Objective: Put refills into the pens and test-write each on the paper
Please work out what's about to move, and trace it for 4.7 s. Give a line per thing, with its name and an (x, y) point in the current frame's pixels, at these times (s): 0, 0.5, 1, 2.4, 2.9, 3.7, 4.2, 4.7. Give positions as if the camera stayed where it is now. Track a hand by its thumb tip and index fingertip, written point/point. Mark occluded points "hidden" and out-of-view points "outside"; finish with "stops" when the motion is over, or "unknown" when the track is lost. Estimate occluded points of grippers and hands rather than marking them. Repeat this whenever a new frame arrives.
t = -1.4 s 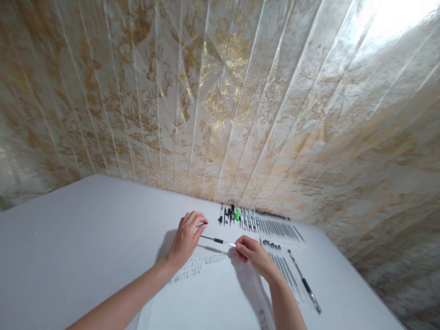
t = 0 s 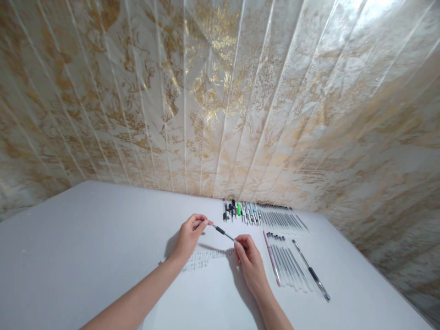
clear pen with black grip: (226, 235) (228, 234) (229, 237) (253, 247) (227, 261) stops
left hand: (207, 220)/(206, 222) (212, 221)/(210, 223) (219, 227)/(213, 229) (232, 238)/(228, 239) (200, 251)/(202, 254) stops
right hand: (237, 242)/(236, 244) (239, 242)/(238, 244) (243, 240)/(240, 254) (248, 233)/(244, 244) (213, 262)/(213, 262) (212, 261)/(214, 267) stops

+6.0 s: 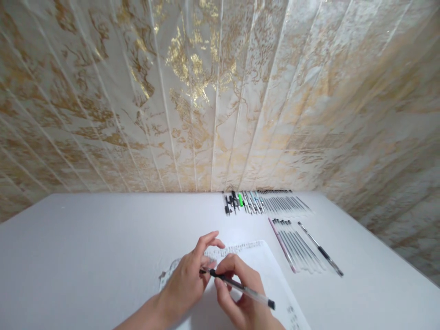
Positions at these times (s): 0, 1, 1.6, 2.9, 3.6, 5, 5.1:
clear pen with black grip: (240, 288) (286, 227) (320, 250) (323, 256) stops
clear pen with black grip: (226, 204) (226, 204) (226, 204) (213, 227) (211, 218) (190, 210) (190, 210)
thin black ink refill: hidden hidden hidden (236, 211) (213, 225) (218, 236) (218, 236)
clear and black pen cap: (205, 270) (278, 244) (333, 268) (336, 274) stops
left hand: (206, 271)/(218, 237) (232, 279)/(233, 240) (221, 232)/(226, 219) (208, 234)/(221, 223) (218, 210)/(214, 220) (190, 207)/(190, 209) (190, 207)/(191, 208)
right hand: (221, 281)/(218, 283) (275, 226)/(272, 232) (323, 242)/(311, 236) (242, 232)/(231, 225) (221, 226)/(220, 237) (232, 250)/(230, 257) (233, 251)/(232, 256)

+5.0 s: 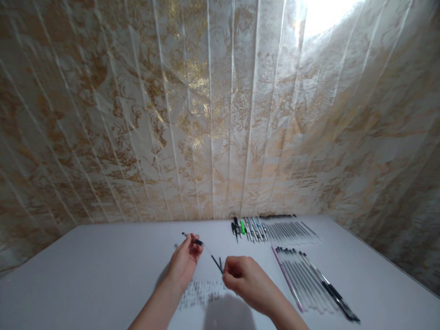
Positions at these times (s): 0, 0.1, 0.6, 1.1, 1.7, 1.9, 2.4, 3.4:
clear pen with black grip: (192, 238) (193, 239) (213, 248) (206, 248) (206, 249) (209, 249) (213, 249) (219, 248)
thin black ink refill: (217, 264) (217, 264) (228, 262) (216, 252) hidden hidden hidden hidden
left hand: (193, 235)/(193, 237) (193, 235)/(193, 236) (211, 244)/(213, 243) (206, 246)/(204, 245) (205, 244)/(203, 247) (209, 245)/(207, 248) (213, 248)/(212, 245) (221, 249)/(222, 249)
right hand: (230, 280)/(228, 287) (230, 281)/(229, 286) (238, 251)/(236, 265) (234, 264)/(227, 265) (232, 255)/(231, 258) (231, 255)/(231, 257) (232, 251)/(233, 258) (227, 261)/(230, 271)

